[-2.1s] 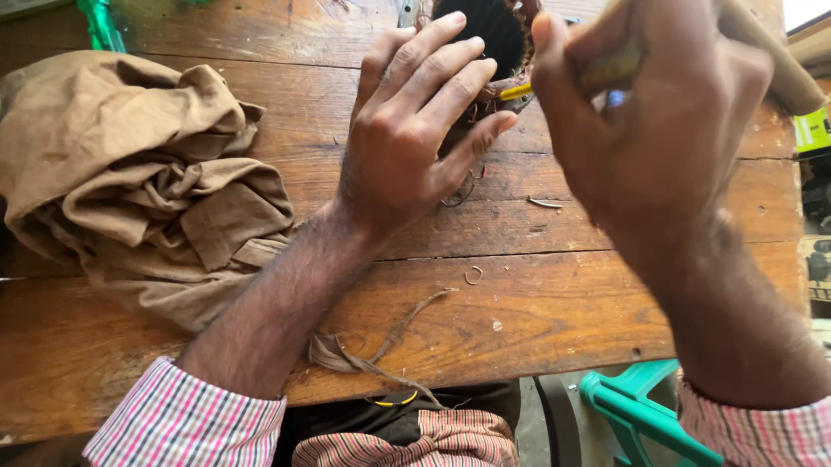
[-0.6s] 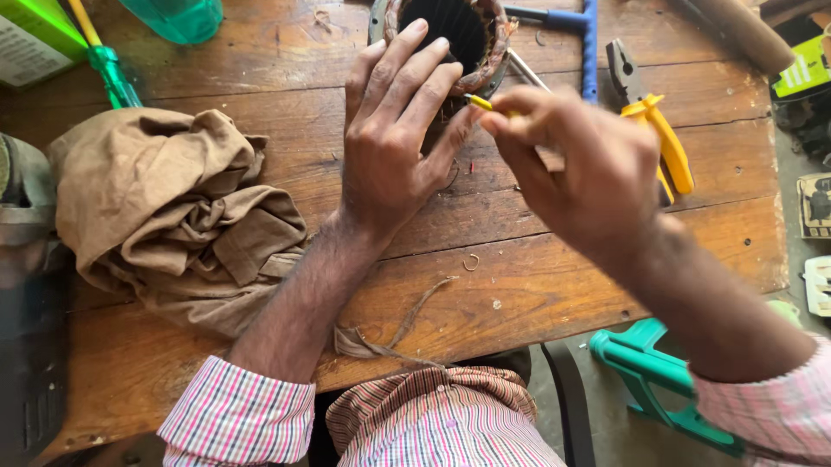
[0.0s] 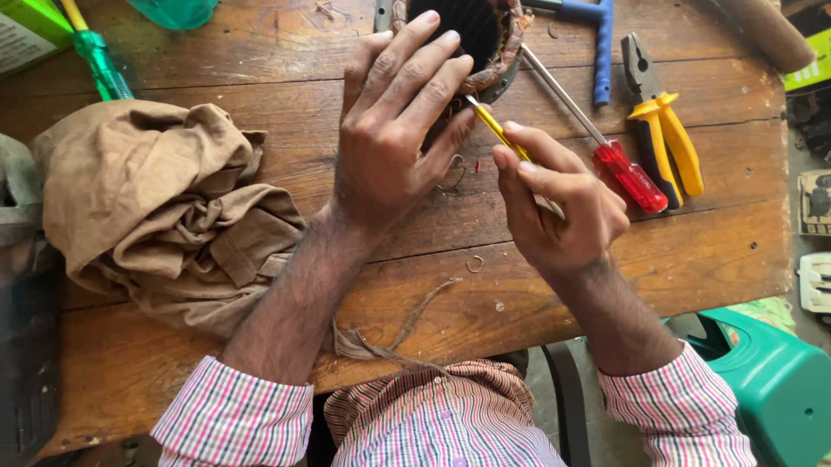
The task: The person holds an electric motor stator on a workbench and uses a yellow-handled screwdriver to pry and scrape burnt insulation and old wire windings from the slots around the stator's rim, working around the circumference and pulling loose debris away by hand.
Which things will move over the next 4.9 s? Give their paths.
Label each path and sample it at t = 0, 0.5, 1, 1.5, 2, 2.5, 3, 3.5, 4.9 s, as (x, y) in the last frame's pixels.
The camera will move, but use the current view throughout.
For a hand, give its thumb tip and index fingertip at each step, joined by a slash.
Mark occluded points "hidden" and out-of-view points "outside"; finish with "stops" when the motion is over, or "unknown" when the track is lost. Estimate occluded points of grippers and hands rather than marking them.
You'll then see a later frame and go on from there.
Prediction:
yellow-handled screwdriver: (517, 150) (498, 127) (479, 94) (496, 134) (519, 165) (500, 169) (508, 168) (551, 99) (478, 102)
left hand: (478, 103)/(463, 59) (471, 98)/(459, 59) (471, 92)/(459, 62) (462, 106)/(456, 63) (468, 114)/(455, 60) (466, 115)/(454, 58) (482, 117)/(460, 68) (499, 123)/(465, 67) (482, 108)/(461, 65)
right hand: (499, 155)/(535, 167) (487, 143)/(513, 155) (483, 109)/(499, 123) (496, 160)/(515, 125) (491, 179)/(488, 102) (497, 176)/(481, 117) (505, 183)/(483, 118) (512, 117)/(499, 99) (506, 138)/(519, 125)

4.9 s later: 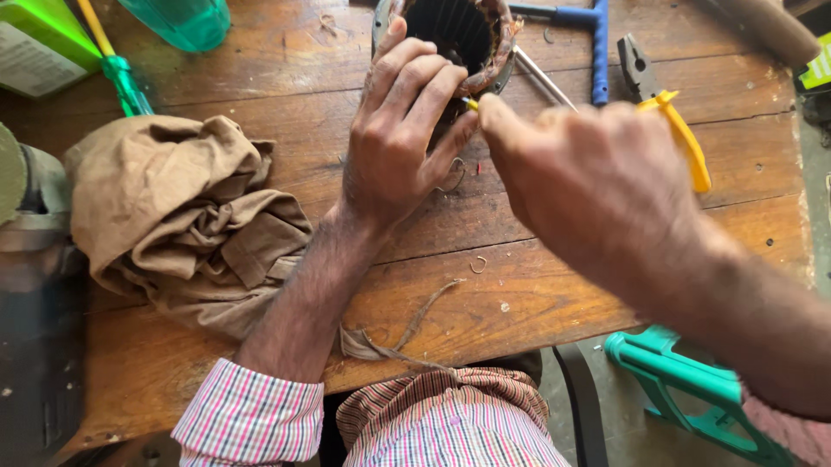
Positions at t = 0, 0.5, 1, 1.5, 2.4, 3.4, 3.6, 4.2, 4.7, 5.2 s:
yellow-handled screwdriver: (475, 106) (481, 83) (513, 98) (471, 76) hidden (531, 134) (496, 112) (513, 87) (494, 100) (476, 112)
left hand: (480, 112)/(458, 72) (489, 111)/(462, 70) (483, 111)/(459, 71) (485, 114)/(457, 71) (479, 131)/(446, 74) (461, 110)/(459, 67) (463, 111)/(459, 67) (469, 116)/(461, 68) stops
right hand: (503, 139)/(517, 127) (489, 77)/(502, 67) (509, 102)/(510, 97) (486, 82)/(481, 59) (451, 91)/(458, 88) (505, 132)/(515, 110) (501, 140)/(507, 118) (487, 97)/(507, 98) (453, 71)/(456, 58) (489, 156)/(492, 120)

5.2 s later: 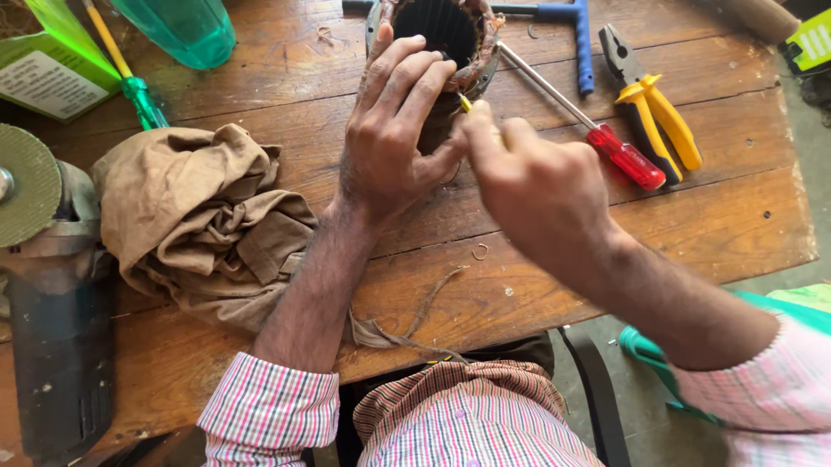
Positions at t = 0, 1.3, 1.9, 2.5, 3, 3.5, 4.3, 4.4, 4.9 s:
yellow-handled screwdriver: (466, 105) (511, 137) (473, 105) (473, 113) (504, 131) (482, 139) (479, 134) (469, 125) (477, 149)
right hand: (482, 146)/(482, 111) (485, 118)/(487, 101) (483, 118)/(483, 95) (475, 124)/(481, 100) (484, 123)/(485, 102) (481, 146)/(467, 121) (470, 130)/(480, 135) (470, 132)/(480, 139) (461, 141)/(470, 137)

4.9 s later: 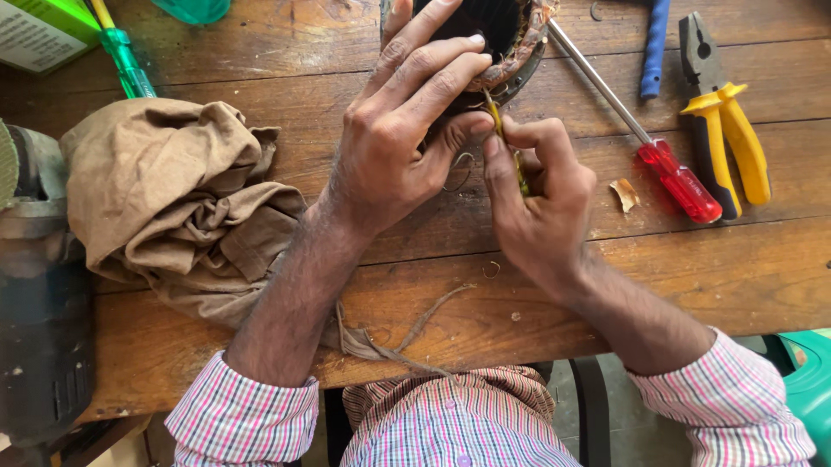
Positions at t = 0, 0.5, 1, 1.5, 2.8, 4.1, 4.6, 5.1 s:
yellow-handled screwdriver: (508, 152) (505, 109) (537, 137) (540, 122) (517, 116) (517, 126) (514, 119) (512, 127)
electric motor stator: (470, 31) (470, 26) (469, 27) (470, 24) (469, 26) (468, 9) stops
left hand: (490, 119)/(482, 56) (494, 121)/(485, 57) (482, 105)/(484, 63) (505, 122)/(481, 59) (503, 108)/(485, 56) (467, 107)/(478, 46) (472, 103)/(461, 89) (462, 131)/(450, 137)
right hand: (490, 140)/(502, 137) (505, 118)/(512, 104) (529, 124)/(528, 102) (535, 128)/(551, 108) (518, 131)/(532, 119) (523, 92)/(492, 122) (520, 102)/(495, 126) (511, 104)/(490, 137)

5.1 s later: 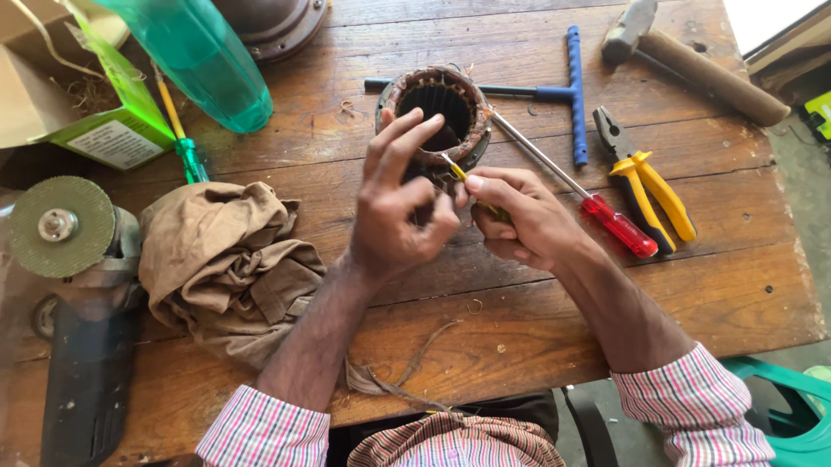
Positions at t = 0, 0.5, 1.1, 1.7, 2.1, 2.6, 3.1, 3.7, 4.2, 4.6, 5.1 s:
yellow-handled screwdriver: (479, 195) (475, 173) (485, 187) (455, 223) (458, 215) (462, 205) (517, 126) (486, 189) (473, 175) (464, 219) (491, 361)
curly strand of binding thread: hidden hidden hidden (442, 180) (440, 158) (437, 128) (421, 127) (424, 130) (443, 144) (435, 175) (447, 173)
left hand: (440, 199)/(431, 204) (435, 176)/(433, 163) (418, 167)/(423, 138) (420, 163)/(433, 139) (441, 169)/(446, 140) (420, 145)/(421, 130) (412, 120)/(406, 122) (414, 139)/(393, 123) (428, 176)/(424, 161) (406, 168)/(415, 150) (426, 172)/(429, 146)
right hand: (476, 178)/(463, 203) (476, 185)/(472, 181) (468, 192)/(468, 181) (472, 241)/(461, 243) (479, 437)/(473, 427) (454, 222)/(442, 215) (512, 137)/(502, 139) (468, 186)/(477, 178) (475, 185)/(486, 169) (447, 223)/(446, 210) (493, 403)/(477, 398)

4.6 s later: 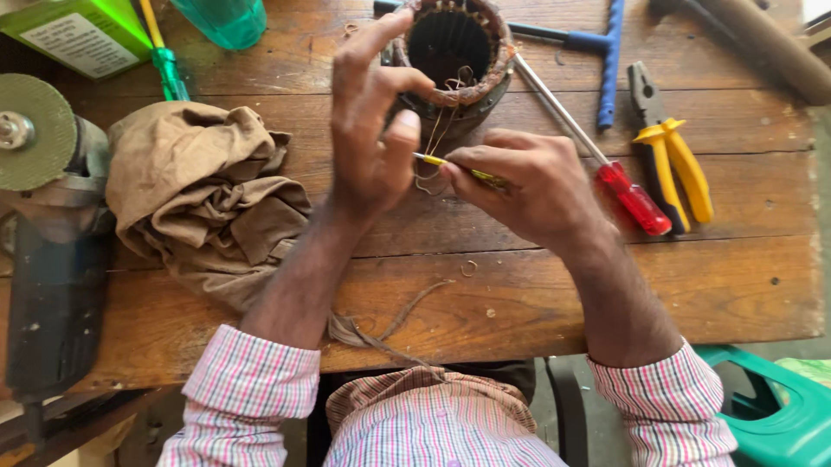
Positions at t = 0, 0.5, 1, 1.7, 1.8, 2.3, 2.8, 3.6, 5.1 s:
yellow-handled screwdriver: (470, 173) (481, 324) (564, 101) (532, 147) (566, 132) (505, 183) (469, 221) (536, 125) (580, 130)
curly strand of binding thread: (444, 119) (457, 118) (435, 95) (460, 115) (473, 108) (452, 177) (419, 202) (465, 179) (472, 137)
left hand: (412, 108)/(424, 87) (434, 114)/(441, 84) (472, 126)/(455, 91) (458, 145)/(463, 99) (450, 138)/(444, 71) (469, 124)/(455, 88) (470, 121)/(468, 84) (448, 152)/(427, 162) (461, 145)/(454, 138)
right hand: (451, 175)/(451, 161) (477, 366)/(461, 360) (564, 107)/(541, 90) (479, 134)/(466, 125) (541, 102)/(501, 106) (463, 181)/(449, 176) (420, 186)/(416, 186) (509, 123)/(525, 111) (526, 116)/(546, 122)

